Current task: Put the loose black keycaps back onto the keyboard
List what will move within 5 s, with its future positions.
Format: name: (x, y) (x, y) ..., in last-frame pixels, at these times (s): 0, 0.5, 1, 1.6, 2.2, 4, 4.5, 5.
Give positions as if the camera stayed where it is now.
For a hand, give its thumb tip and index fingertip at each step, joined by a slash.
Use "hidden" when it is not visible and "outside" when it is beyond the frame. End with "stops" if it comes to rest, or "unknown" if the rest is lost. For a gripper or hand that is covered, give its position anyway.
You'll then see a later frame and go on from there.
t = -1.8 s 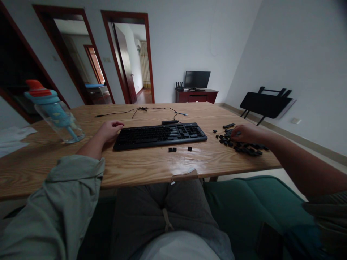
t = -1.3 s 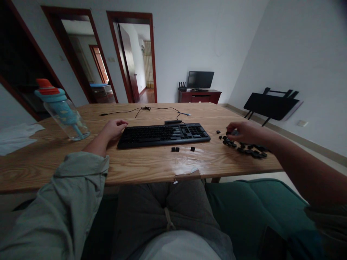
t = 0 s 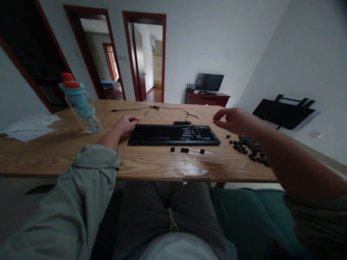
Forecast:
black keycap: hidden hidden (243, 135) (176, 144) (175, 149) stops
black keycap: hidden hidden hidden hidden hidden hidden (240, 136) (219, 128)
right hand: (215, 123)/(214, 123) (246, 138)/(241, 139) (245, 135)/(246, 138) (179, 147)/(176, 147) (178, 146)/(173, 146) (243, 129)/(238, 130) (247, 140)/(240, 140) (221, 131)/(220, 128)

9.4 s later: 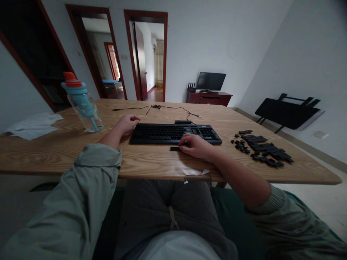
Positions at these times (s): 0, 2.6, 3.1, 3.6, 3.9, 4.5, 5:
black keycap: hidden hidden (258, 145) (241, 131) (226, 139) (229, 138) (267, 144)

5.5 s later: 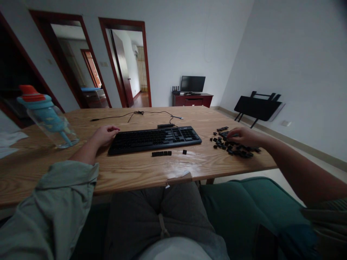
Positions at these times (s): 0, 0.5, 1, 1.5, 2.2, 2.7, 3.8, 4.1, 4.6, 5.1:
black keycap: hidden (220, 135) (215, 134) (180, 137) (148, 154) stops
right hand: (228, 139)/(227, 140) (221, 138)/(218, 138) (217, 136)/(215, 135) (182, 140)/(178, 137) (150, 154)/(148, 154) (152, 157)/(150, 156) (178, 208)/(173, 197) (193, 221)/(183, 213) (233, 134)/(228, 133) (214, 137)/(214, 138)

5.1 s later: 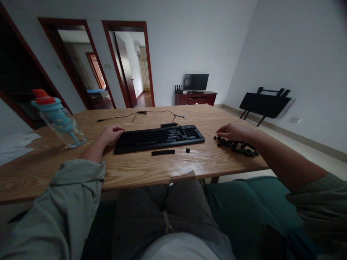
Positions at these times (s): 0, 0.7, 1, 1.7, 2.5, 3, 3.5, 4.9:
black keycap: hidden hidden hidden (181, 120) (167, 125) (167, 124) (170, 124) (170, 128)
left hand: (124, 131)/(124, 132) (124, 131)/(124, 132) (124, 131)/(123, 132) (147, 126)/(148, 122) (168, 127)/(166, 126) (167, 126)/(167, 122) (150, 121)/(151, 116) (145, 127)/(147, 125)
right hand: (217, 135)/(217, 137) (213, 135)/(215, 139) (217, 134)/(212, 134) (181, 124)/(181, 123) (168, 127)/(168, 125) (170, 125)/(166, 124) (169, 124)/(168, 124) (170, 130)/(170, 130)

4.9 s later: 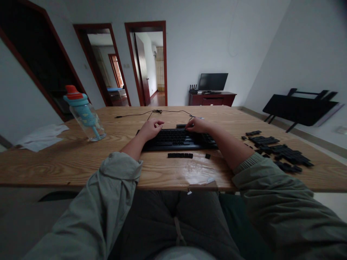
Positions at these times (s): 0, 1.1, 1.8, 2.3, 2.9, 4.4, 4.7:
left hand: (162, 126)/(163, 124) (160, 125)/(163, 123) (159, 124)/(162, 121) (159, 124)/(162, 121) (159, 124)/(162, 122) (186, 134)/(189, 131) (185, 132)/(187, 131)

